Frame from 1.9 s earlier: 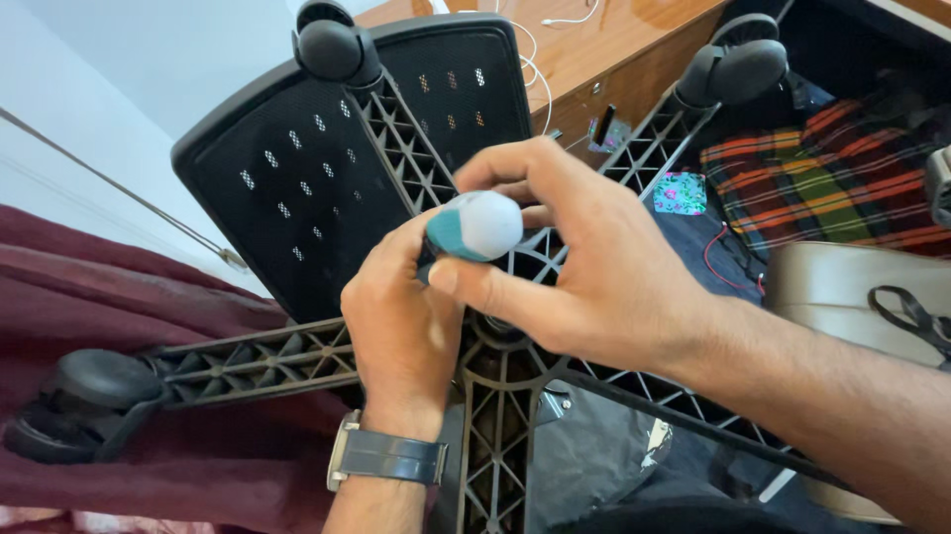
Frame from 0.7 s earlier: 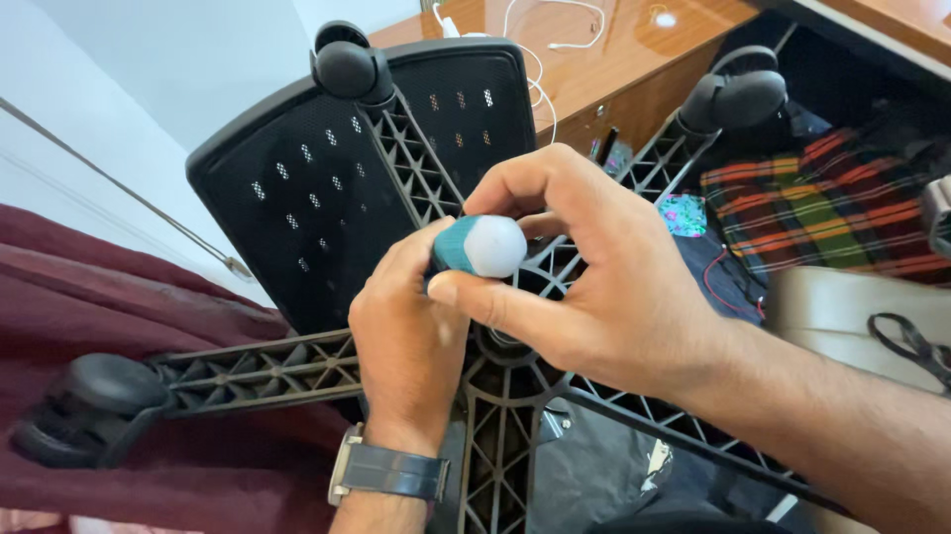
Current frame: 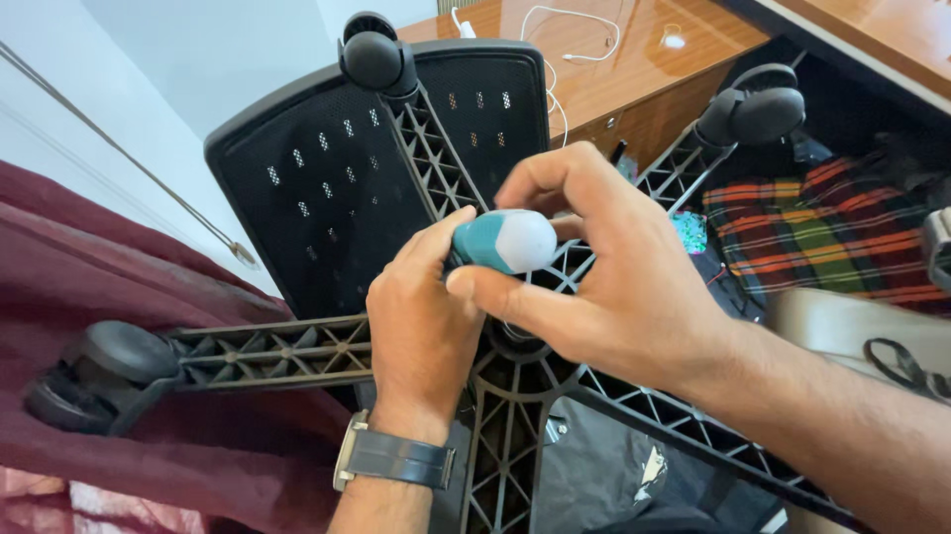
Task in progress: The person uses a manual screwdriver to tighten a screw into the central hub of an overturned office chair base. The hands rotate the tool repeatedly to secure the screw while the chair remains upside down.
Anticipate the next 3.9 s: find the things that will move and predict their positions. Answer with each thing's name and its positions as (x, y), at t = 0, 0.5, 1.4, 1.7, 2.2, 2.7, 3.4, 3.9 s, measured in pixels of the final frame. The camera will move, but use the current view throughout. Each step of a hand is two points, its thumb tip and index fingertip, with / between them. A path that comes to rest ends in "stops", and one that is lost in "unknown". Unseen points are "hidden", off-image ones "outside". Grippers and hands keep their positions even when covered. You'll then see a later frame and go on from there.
teal and grey screwdriver: (501, 242) (489, 253) (523, 205) (504, 248) (507, 257) (493, 273) (493, 275) (496, 292)
left hand: (476, 260)/(468, 204) (479, 261)/(470, 221) (499, 282)/(488, 268) (486, 289)/(477, 265) (495, 291)/(483, 263) (496, 304)/(481, 267) stops
right hand: (468, 286)/(506, 190) (479, 310)/(472, 207) (490, 230)/(500, 150) (487, 293)/(483, 226) (514, 312)/(501, 202) (519, 315)/(497, 234) (522, 311)/(493, 231) (468, 322)/(482, 242)

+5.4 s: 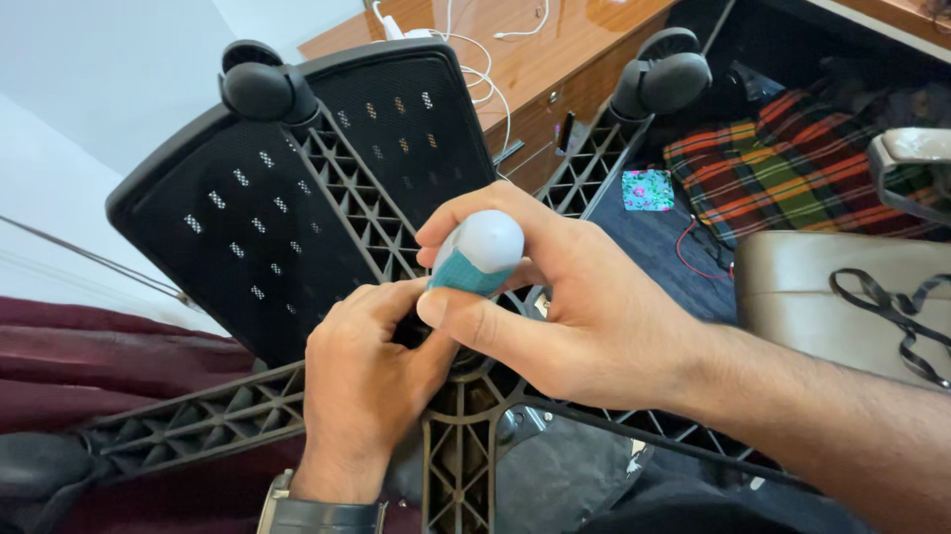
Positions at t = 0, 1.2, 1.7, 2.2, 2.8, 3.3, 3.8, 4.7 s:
teal and grey screwdriver: (470, 264) (465, 262) (456, 268) (466, 274) (406, 344) (436, 311) (451, 302) (432, 333)
left hand: (458, 314)/(437, 286) (445, 312)/(434, 294) (447, 313)/(431, 299) (454, 321)/(432, 297) (455, 324)/(424, 292) (452, 336)/(424, 292) (456, 332)/(422, 283) (452, 331)/(427, 312)
right hand: (433, 312)/(425, 248) (426, 311)/(434, 235) (462, 326)/(428, 243) (438, 331)/(432, 256) (436, 387)/(390, 287) (427, 363)/(378, 269) (421, 359)/(387, 286) (412, 391)/(396, 292)

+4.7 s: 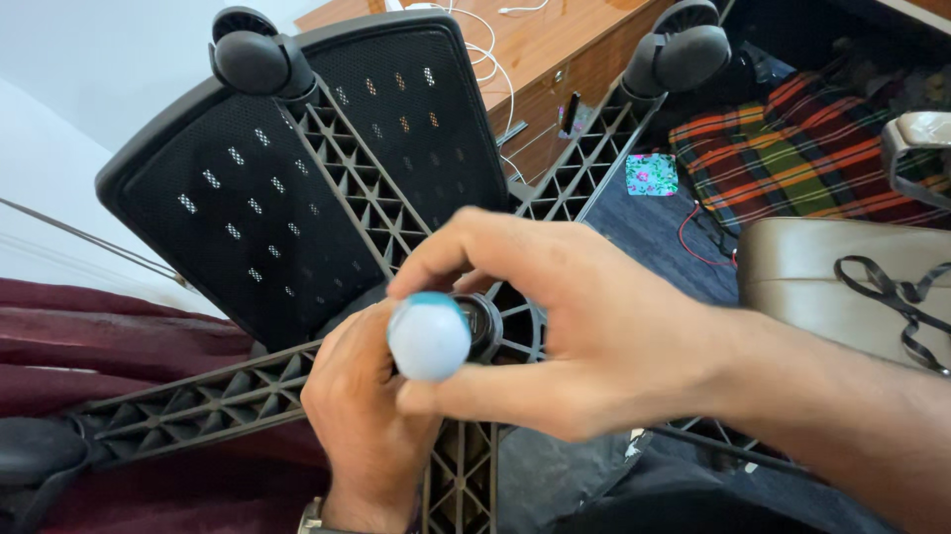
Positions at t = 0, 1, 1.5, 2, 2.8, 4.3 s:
teal and grey screwdriver: (429, 334) (451, 307) (452, 296) (450, 305) (372, 137) (400, 291)
left hand: (453, 327)/(425, 307) (454, 325)/(422, 269) (456, 329)/(421, 279) (443, 325)/(422, 292) (392, 268)/(382, 244) (404, 337)/(397, 322)
right hand: (405, 409)/(386, 297) (403, 372)/(415, 264) (438, 366)/(401, 272) (425, 376)/(400, 300) (373, 265)/(353, 145) (402, 372)/(392, 272)

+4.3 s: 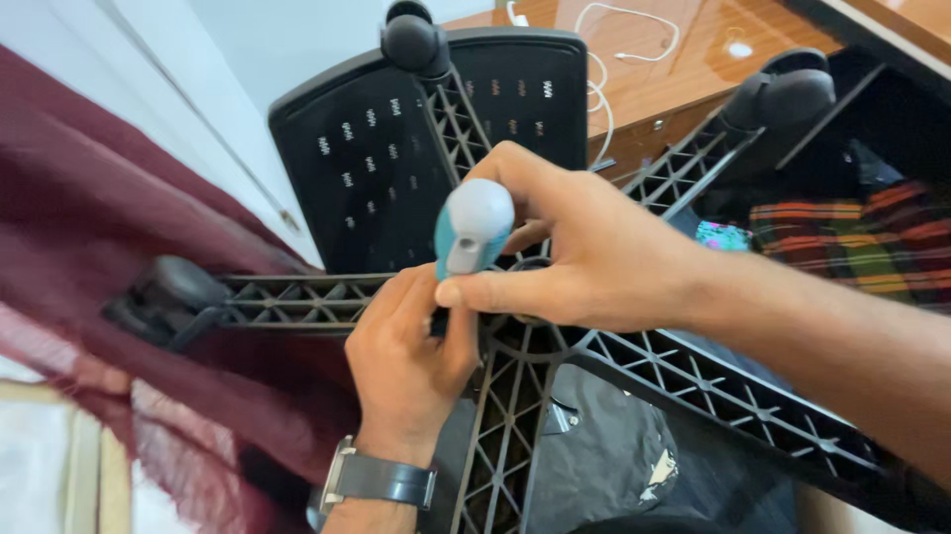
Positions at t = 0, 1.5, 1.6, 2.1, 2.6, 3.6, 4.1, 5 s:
teal and grey screwdriver: (468, 240) (429, 239) (422, 238) (411, 236) (457, 229) (426, 255) (422, 256) (472, 252)
left hand: (461, 287)/(458, 272) (463, 281)/(448, 264) (463, 287)/(449, 259) (447, 289)/(444, 282) (448, 291)/(436, 267) (447, 298)/(439, 271) (455, 306)/(441, 272) (458, 308)/(447, 279)
right hand: (462, 297)/(467, 220) (435, 293)/(450, 240) (450, 301)/(438, 234) (442, 299)/(438, 234) (439, 287)/(453, 226) (440, 305)/(441, 244) (446, 308)/(428, 231) (433, 296)/(446, 264)

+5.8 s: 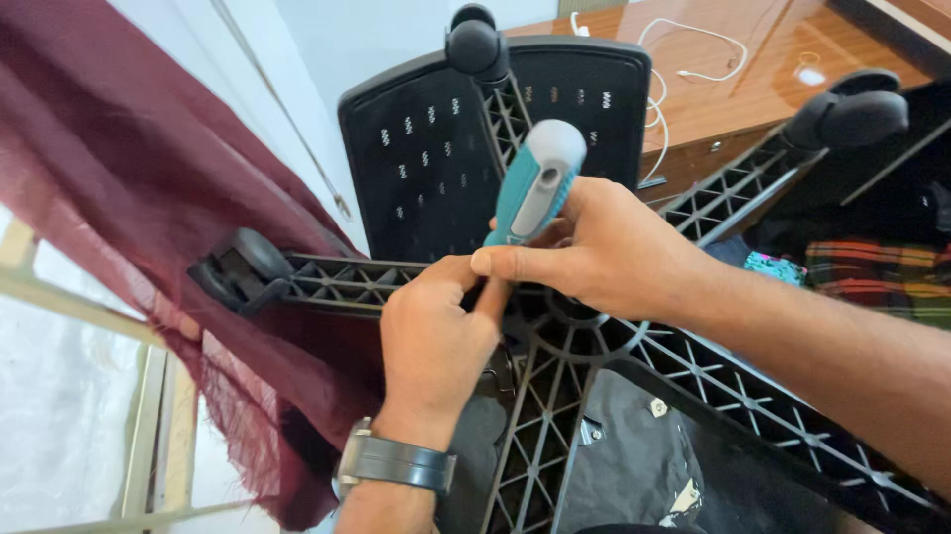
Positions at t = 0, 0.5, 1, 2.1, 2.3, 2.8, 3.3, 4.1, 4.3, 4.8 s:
teal and grey screwdriver: (529, 193) (556, 138) (591, 129) (555, 181) (557, 187) (557, 191) stops
left hand: (505, 270)/(494, 268) (510, 248)/(508, 230) (528, 196)/(523, 180) (507, 212)/(517, 199) (511, 221)/(518, 200) (508, 220)/(519, 190) (507, 228)/(523, 189) (511, 216)/(513, 203) (509, 224)/(515, 186) (507, 212)/(509, 200)
right hand: (505, 268)/(513, 254) (514, 233)/(503, 199) (529, 197)/(529, 152) (517, 225)/(518, 175) (511, 218)/(530, 175) (504, 226)/(518, 182) (510, 231)/(511, 178) (507, 222)/(518, 178) (510, 227)/(522, 184) (507, 227)/(512, 178)

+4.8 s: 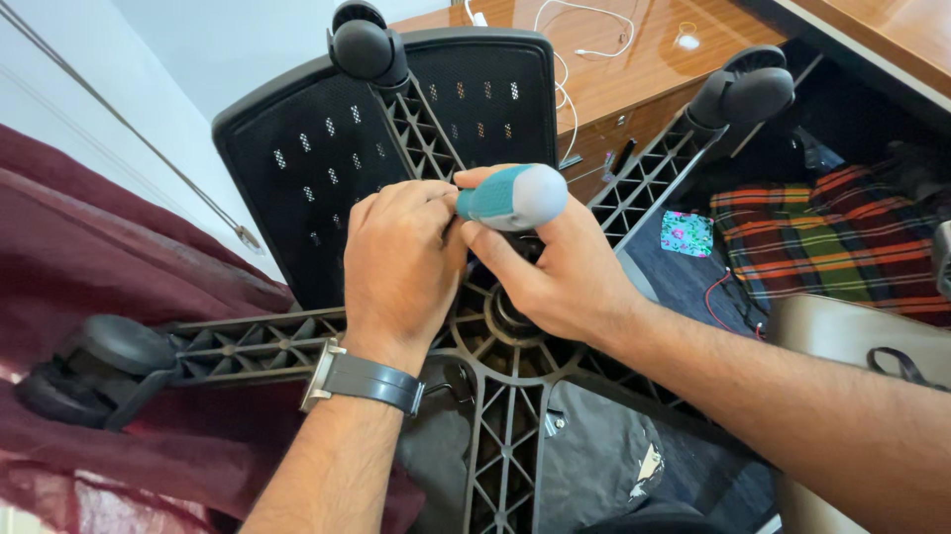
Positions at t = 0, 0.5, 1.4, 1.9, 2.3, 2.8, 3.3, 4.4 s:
teal and grey screwdriver: (505, 199) (507, 206) (504, 215) (508, 215) (514, 226) (513, 240) (520, 245) (511, 215)
left hand: (463, 221)/(464, 208) (461, 230)/(474, 208) (469, 233)/(472, 210) (468, 235)/(467, 219) (475, 234)/(479, 207) (481, 238)/(483, 206) (485, 242)/(482, 209) (467, 227)/(478, 206)
right hand: (467, 236)/(466, 186) (465, 234)/(478, 193) (461, 239)/(475, 192) (459, 239)/(461, 193) (459, 236)/(469, 197) (456, 253)/(485, 199) (476, 260)/(476, 218) (464, 235)/(473, 195)

